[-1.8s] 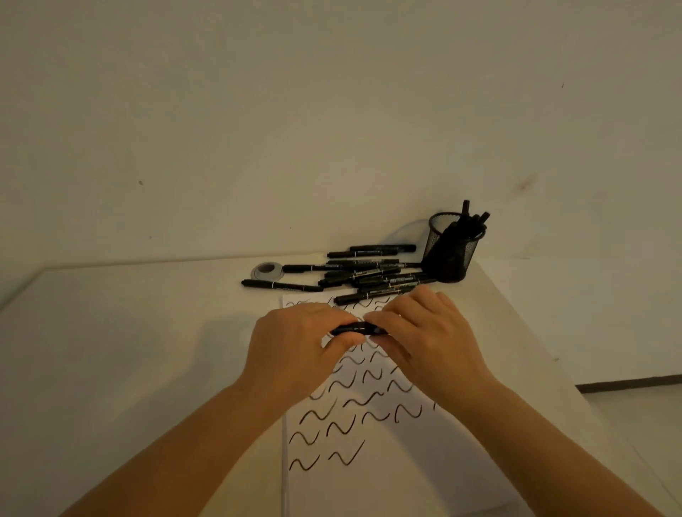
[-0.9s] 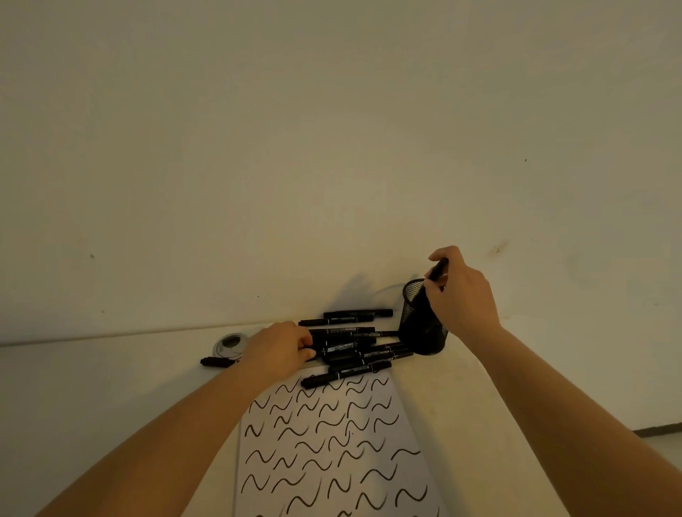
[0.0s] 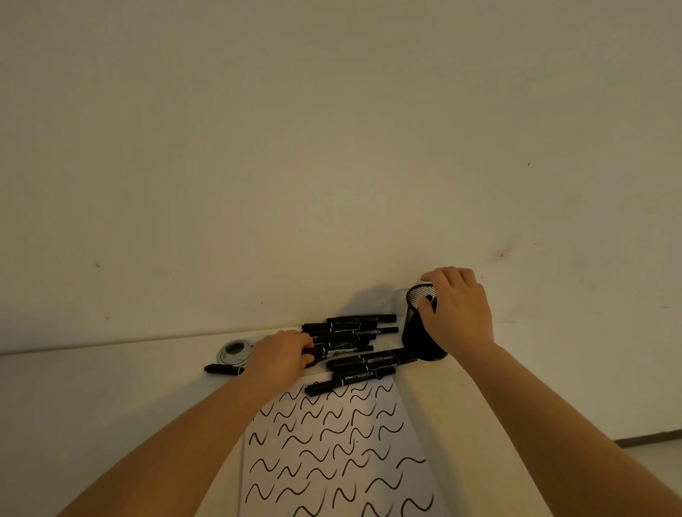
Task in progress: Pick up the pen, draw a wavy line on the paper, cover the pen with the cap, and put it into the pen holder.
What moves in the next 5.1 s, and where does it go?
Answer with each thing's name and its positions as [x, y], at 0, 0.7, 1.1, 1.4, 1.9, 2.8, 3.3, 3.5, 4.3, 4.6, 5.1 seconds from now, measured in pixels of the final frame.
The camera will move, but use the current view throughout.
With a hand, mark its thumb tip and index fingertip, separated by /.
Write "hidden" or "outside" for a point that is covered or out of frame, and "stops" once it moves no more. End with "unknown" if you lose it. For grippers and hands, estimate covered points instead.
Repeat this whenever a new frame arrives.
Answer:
black marker pen: [332, 350] [391, 418] [500, 445] outside outside [396, 467] [362, 496] [350, 510] [349, 513] [315, 471] [357, 401]
left hand: [314, 347]/[315, 338] [362, 447]/[367, 478] outside outside/[309, 516] [299, 515]/[301, 512] outside/[310, 514] outside outside outside [286, 491]/[295, 495] [352, 419]/[345, 404]
right hand: [425, 294]/[425, 278] [365, 418]/[346, 433] [466, 427]/[444, 444] outside outside [386, 443]/[372, 463] [357, 472]/[354, 494] [335, 495]/[336, 516] [328, 513]/outside [339, 479]/[345, 494] [369, 417]/[370, 399]

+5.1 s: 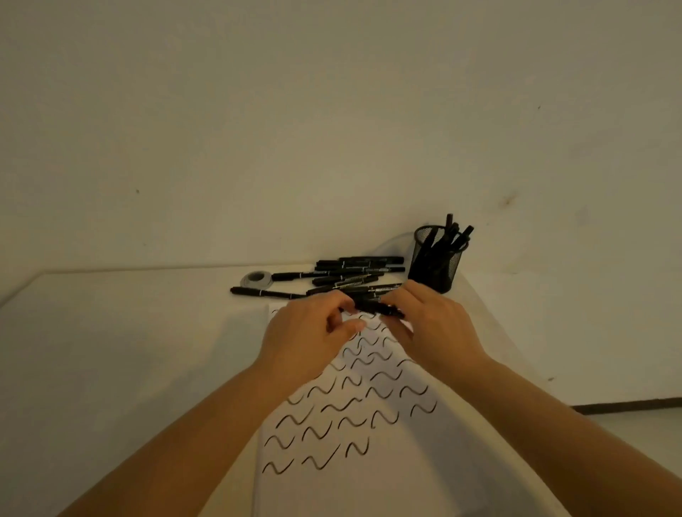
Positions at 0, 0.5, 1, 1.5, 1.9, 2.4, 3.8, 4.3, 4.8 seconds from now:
black marker pen: [370, 306] [489, 185] [445, 227] hidden hidden hidden hidden hidden hidden
black marker pen: [361, 303] [361, 303] [366, 302] [362, 293] [384, 287] [408, 353] [452, 413] [444, 339] [422, 353]
left hand: [366, 316]/[360, 307] [354, 294]/[349, 280] [355, 302]/[347, 291] [352, 291]/[347, 285] [365, 304]/[368, 301] [366, 375]/[367, 410] [351, 374]/[355, 389] [349, 371]/[351, 374] [353, 377]/[359, 376]
right hand: [379, 321]/[381, 306] [485, 179]/[496, 165] [448, 219]/[450, 184] [447, 214]/[442, 199] [386, 280]/[374, 300] [390, 341]/[374, 367] [426, 408]/[424, 422] [438, 324]/[420, 333] [418, 336]/[413, 348]

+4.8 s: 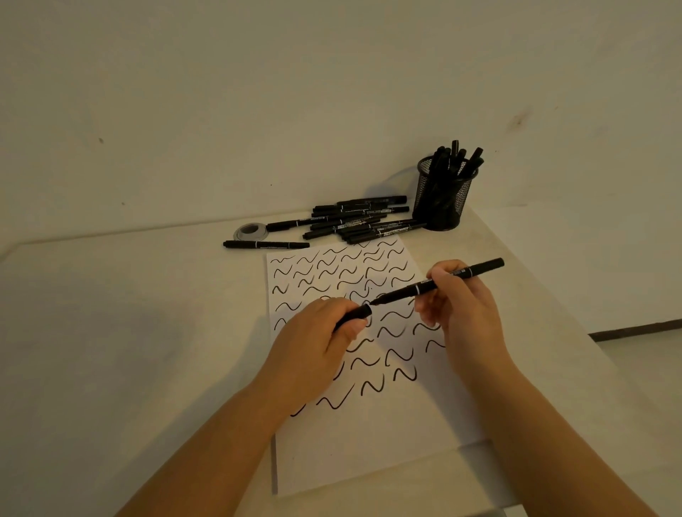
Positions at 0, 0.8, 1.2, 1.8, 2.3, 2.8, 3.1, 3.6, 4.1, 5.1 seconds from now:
black marker pen: [437, 284] [403, 297] [408, 297] [370, 285] [458, 115] [490, 95] [490, 108] [464, 153] hidden hidden
black marker pen: hidden hidden hidden hidden hidden [339, 228] [342, 228] [349, 206] [357, 190] [457, 287]
left hand: [364, 315]/[369, 315] [364, 317]/[373, 336] [363, 312]/[370, 340] [362, 285]/[356, 297] [345, 209]/[339, 207] [330, 229]/[326, 221] [330, 228]/[323, 225] [330, 211]/[325, 208] [337, 202]/[333, 200] [423, 309]/[398, 313]
right hand: [431, 267]/[427, 278] [388, 291]/[388, 303] [388, 296]/[386, 303] [383, 296]/[378, 275] [454, 123]/[453, 114] [471, 109]/[486, 86] [481, 120]/[536, 41] [465, 136]/[465, 138] [464, 144]/[461, 131] [443, 275]/[418, 300]

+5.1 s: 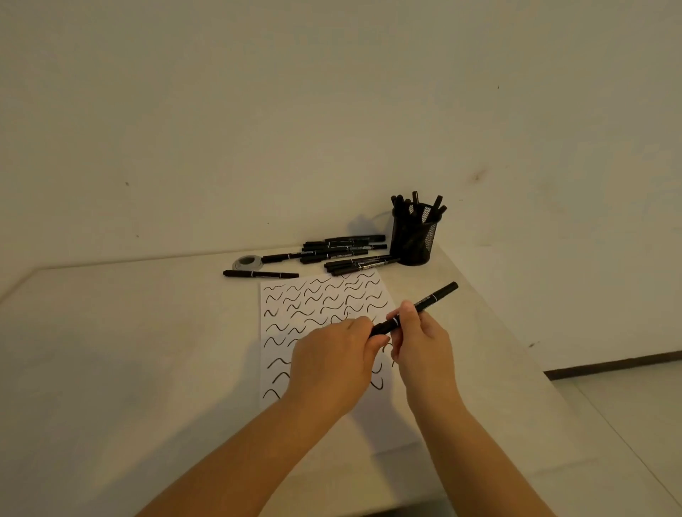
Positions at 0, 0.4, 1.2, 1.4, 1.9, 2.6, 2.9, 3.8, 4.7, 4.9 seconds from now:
black marker pen: [413, 309] [456, 325] [459, 340] [449, 311] [409, 305] [381, 320] [376, 322] [353, 298] [439, 188] [444, 180]
left hand: [385, 326]/[368, 330] [368, 334]/[362, 343] [366, 350]/[360, 360] [361, 347]/[362, 345] [350, 332]/[349, 341] [352, 338]/[349, 346] [350, 334]/[352, 358] [316, 302]/[323, 309] [358, 257]/[357, 246] [358, 264]/[355, 256]
right hand: [404, 300]/[383, 320] [428, 319]/[432, 329] [423, 337]/[426, 342] [418, 310]/[417, 310] [401, 297]/[396, 307] [374, 308]/[376, 319] [366, 320]/[367, 326] [360, 306]/[371, 340] [447, 170]/[453, 165] [451, 166]/[459, 161]

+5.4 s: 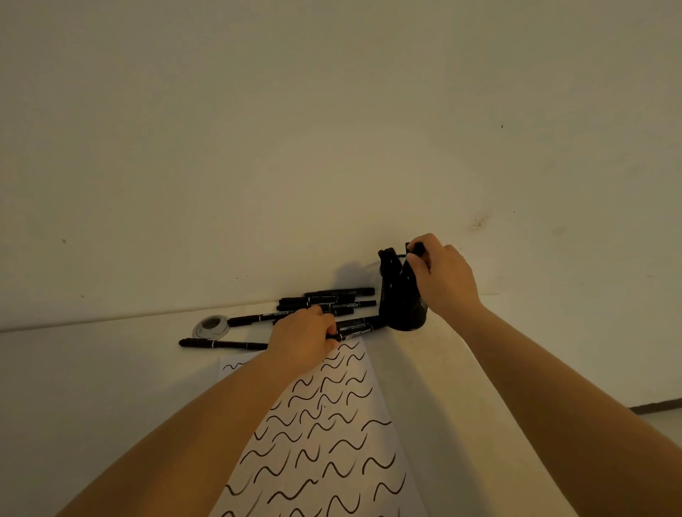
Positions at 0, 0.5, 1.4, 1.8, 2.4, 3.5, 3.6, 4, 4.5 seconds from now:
black marker pen: [354, 330] [344, 311] [354, 413] [482, 418] [452, 484] [403, 461] [395, 459] [372, 446] [365, 447]
left hand: [340, 333]/[336, 322] [327, 318]/[322, 311] [306, 471]/[310, 504] outside [335, 495]/[345, 484] [324, 500]/[327, 503] [324, 501]/[327, 502] [309, 486]/[316, 486] [306, 484]/[307, 516]
right hand: [411, 251]/[410, 246] [415, 254]/[411, 244] [323, 427]/[303, 456] [438, 425]/[430, 445] [407, 505]/outside [391, 457]/[381, 484] [380, 458]/[374, 481] [341, 453]/[337, 482] [330, 459]/[325, 482]

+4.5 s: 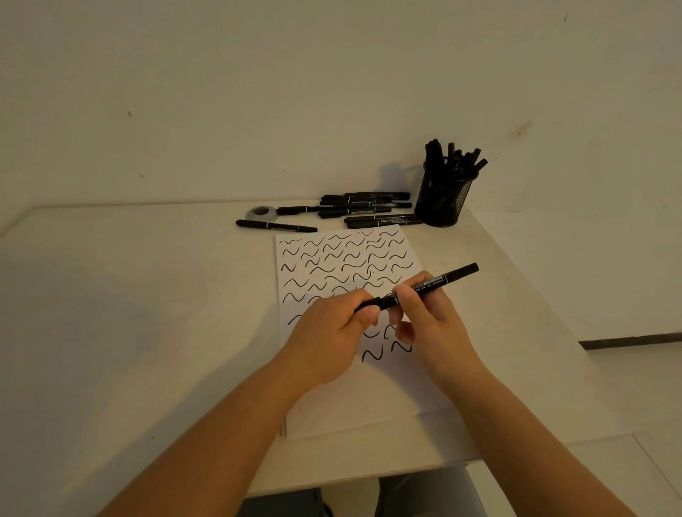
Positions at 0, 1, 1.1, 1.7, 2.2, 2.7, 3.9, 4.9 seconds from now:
black marker pen: [418, 289] [428, 171] [447, 149] [454, 136] [448, 147] hidden hidden hidden
black marker pen: [308, 209] [308, 209] [309, 209] [317, 213] [320, 212] [334, 180] [439, 280] [388, 330]
left hand: [375, 304]/[378, 322] [378, 209]/[374, 208] [351, 206]/[346, 206] [304, 210]/[303, 203] [308, 207]/[304, 204] [319, 182]/[316, 185] [248, 325]/[258, 352] [279, 337]/[297, 343]
right hand: [396, 284]/[394, 297] [419, 179]/[422, 160] [442, 140]/[454, 110] [458, 120]/[468, 90] [448, 140]/[449, 117] [439, 155]/[439, 138] [409, 275]/[399, 298] [350, 328]/[350, 328]

